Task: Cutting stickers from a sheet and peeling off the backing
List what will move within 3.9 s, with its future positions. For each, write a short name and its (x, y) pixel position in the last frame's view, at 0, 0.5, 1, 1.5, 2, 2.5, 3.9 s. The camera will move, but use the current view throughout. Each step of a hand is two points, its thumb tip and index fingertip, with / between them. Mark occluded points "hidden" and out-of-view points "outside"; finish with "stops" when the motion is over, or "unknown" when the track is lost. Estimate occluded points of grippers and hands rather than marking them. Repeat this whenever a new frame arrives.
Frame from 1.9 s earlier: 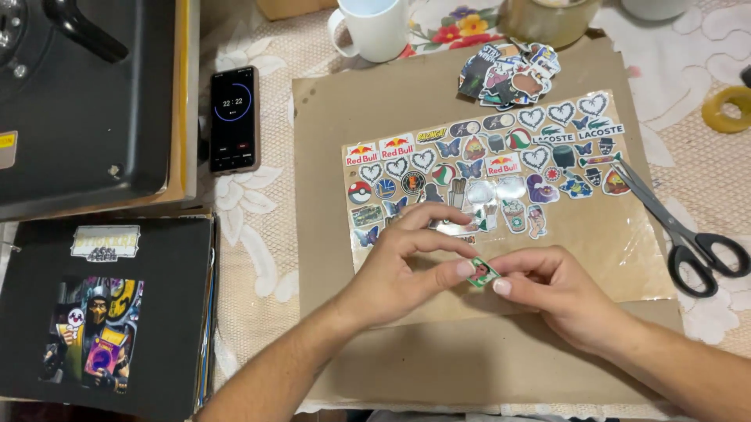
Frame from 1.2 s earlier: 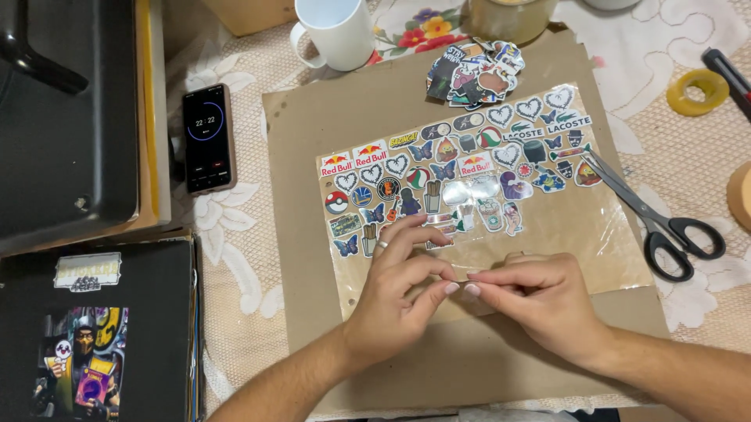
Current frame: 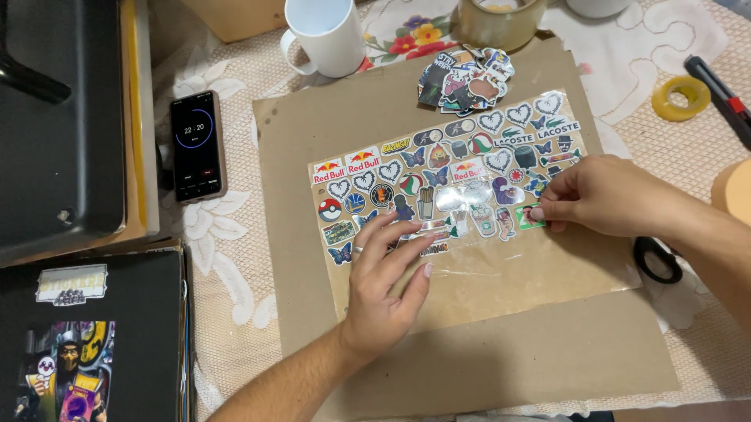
small piece of clear tape: hidden hidden hidden (445, 232) (458, 268) (482, 334) (482, 291)
left hand: (424, 261)/(430, 238) (450, 280)/(450, 244) (457, 292)/(446, 235) (413, 281)/(396, 187) (445, 247)/(394, 177) (470, 369)/(473, 343) (441, 320)/(453, 327)
right hand: (533, 212)/(547, 226) (536, 209)/(559, 229) (535, 208)/(559, 208) (464, 226)/(453, 221) (520, 239)/(519, 228) (546, 328)/(506, 313) (486, 282)/(513, 291)

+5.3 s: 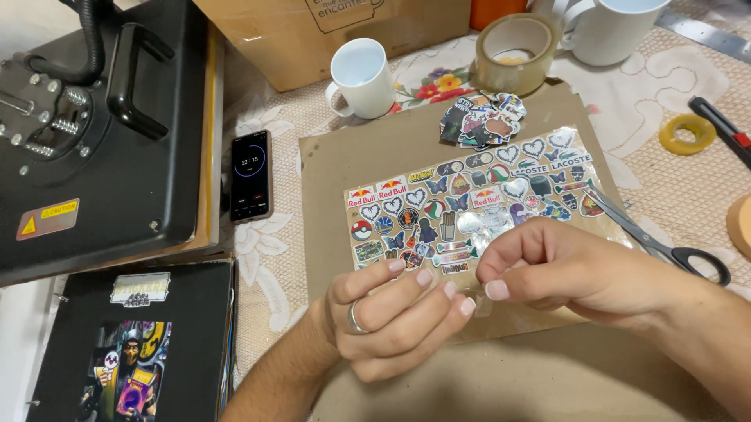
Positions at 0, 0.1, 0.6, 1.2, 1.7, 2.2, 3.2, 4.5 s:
small piece of clear tape: (479, 293) (479, 293) (473, 282) (477, 269) (472, 261) (473, 270) (476, 281) (479, 280)
left hand: (453, 308)/(467, 306) (457, 316)/(472, 311) (452, 293)/(469, 290) (468, 268)/(435, 201) (466, 264)/(432, 174) (459, 274)/(456, 190) (448, 282)/(456, 268) (466, 277)/(468, 269)
right hand: (486, 293)/(507, 301) (485, 293)/(503, 301) (479, 279)/(495, 292) (494, 267)/(497, 264) (491, 268)/(491, 263) (500, 283)/(490, 263) (493, 291)/(496, 279) (498, 286)/(500, 286)

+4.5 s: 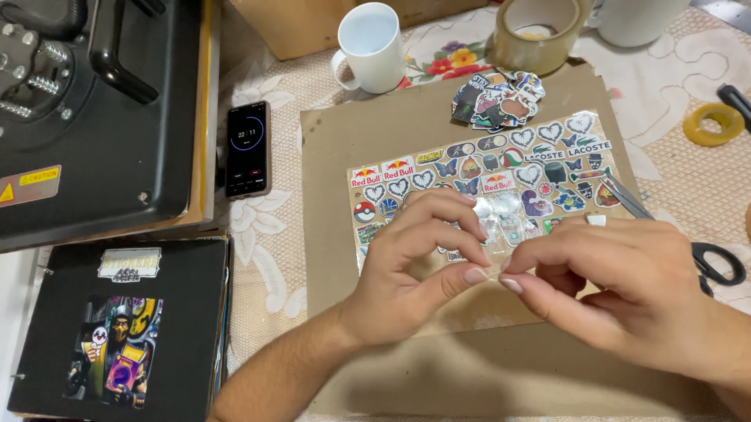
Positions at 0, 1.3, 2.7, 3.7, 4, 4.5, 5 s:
brown capybara sticker: hidden hidden (524, 220) (432, 292) (481, 330) (584, 228) (587, 215)
left hand: (482, 271)/(483, 262) (500, 120)/(510, 122) (503, 233)/(492, 229) (428, 297)/(428, 293) (473, 334)/(470, 335) (542, 270)/(529, 260) (544, 294)/(552, 234)
right hand: (513, 281)/(514, 281) (666, 225)/(677, 209) (520, 266)/(520, 225) (462, 296)/(463, 298) (497, 344)/(491, 345) (595, 236)/(595, 263) (592, 223)/(612, 261)

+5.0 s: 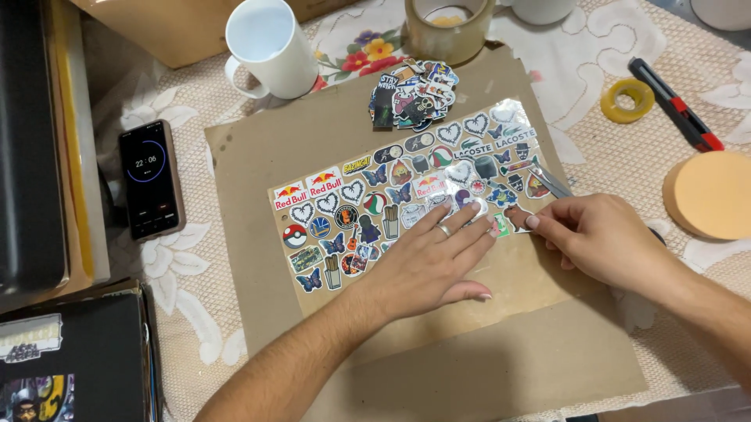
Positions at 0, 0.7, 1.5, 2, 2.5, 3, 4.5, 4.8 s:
black-handled scissors: (576, 205) (576, 205) (588, 216) (611, 216) (502, 229) (489, 256) (614, 187) (619, 225)
small piece of clear tape: hidden hidden hidden hidden hidden (351, 257) outside (396, 383)
left hand: (490, 297)/(491, 233) (520, 300)/(518, 213) (525, 309)/(527, 219) (496, 260)/(499, 216) (305, 228)/(332, 186) (345, 241)/(347, 201) outside/(321, 322) (393, 413)/(343, 282)
right hand: (528, 216)/(551, 253) (530, 220)/(548, 245) (569, 223)/(592, 201) (609, 235)/(615, 220) (510, 260)/(500, 254) (493, 286)/(472, 270) (615, 202)/(634, 201) (547, 225)/(538, 210)

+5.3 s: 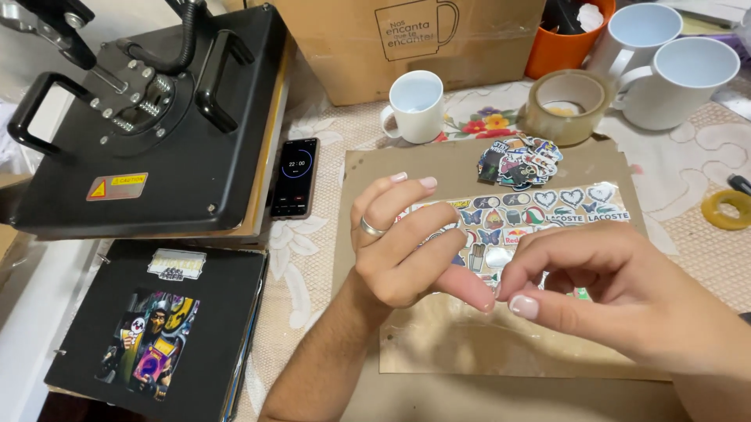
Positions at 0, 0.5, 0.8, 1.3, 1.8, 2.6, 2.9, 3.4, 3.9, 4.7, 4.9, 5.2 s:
small piece of clear tape: (494, 298) (520, 282) (529, 280) (507, 276) (502, 278) (511, 258) (516, 261) (519, 268) (530, 282) (530, 285) (527, 286) (530, 278)
left hand: (488, 312)/(454, 243) (470, 228)/(441, 214) (472, 270)/(484, 280) (488, 289)/(500, 302) (481, 304)/(501, 293) (502, 257)/(471, 181) (500, 264)/(484, 185) (503, 276)/(500, 208) (502, 284)/(513, 281) (495, 292)/(514, 287) (499, 293)/(512, 286) (508, 272)/(500, 276)
right hand: (513, 303)/(506, 313) (526, 288)/(535, 297) (545, 281)/(540, 290) (526, 277)/(520, 285) (520, 275)/(518, 283) (526, 258)/(532, 252) (544, 255)/(534, 252) (547, 281)/(537, 262) (541, 274)/(550, 257) (534, 280)/(545, 268) (535, 286)/(543, 272) (549, 296)/(551, 276)

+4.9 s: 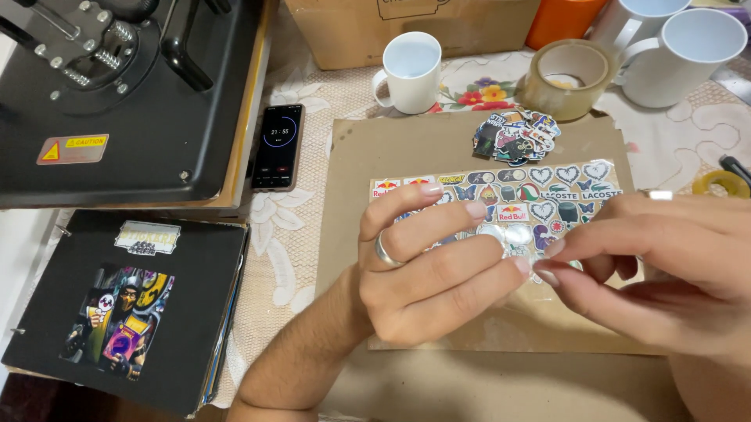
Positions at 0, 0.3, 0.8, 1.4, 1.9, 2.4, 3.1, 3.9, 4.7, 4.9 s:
small piece of clear tape: (535, 265) (538, 257) (525, 245) (523, 249) (534, 249) hidden hidden hidden hidden hidden
left hand: (509, 272)/(521, 264) (516, 250)/(508, 254) (509, 244)/(474, 194) (510, 250)/(495, 193) (486, 197)/(495, 185) (481, 177)/(481, 178) (496, 134)/(511, 118) (503, 165)/(511, 141) (496, 127)/(494, 122) (487, 121)/(483, 113)
right hand: (540, 265)/(551, 250) (554, 275)/(558, 255) (543, 252)/(539, 238) (549, 273)/(539, 247) (545, 243)/(547, 236) (681, 245)/(669, 227) (609, 294)/(606, 284) (691, 250)/(708, 241) (653, 274)/(665, 208) (646, 265)/(669, 200)

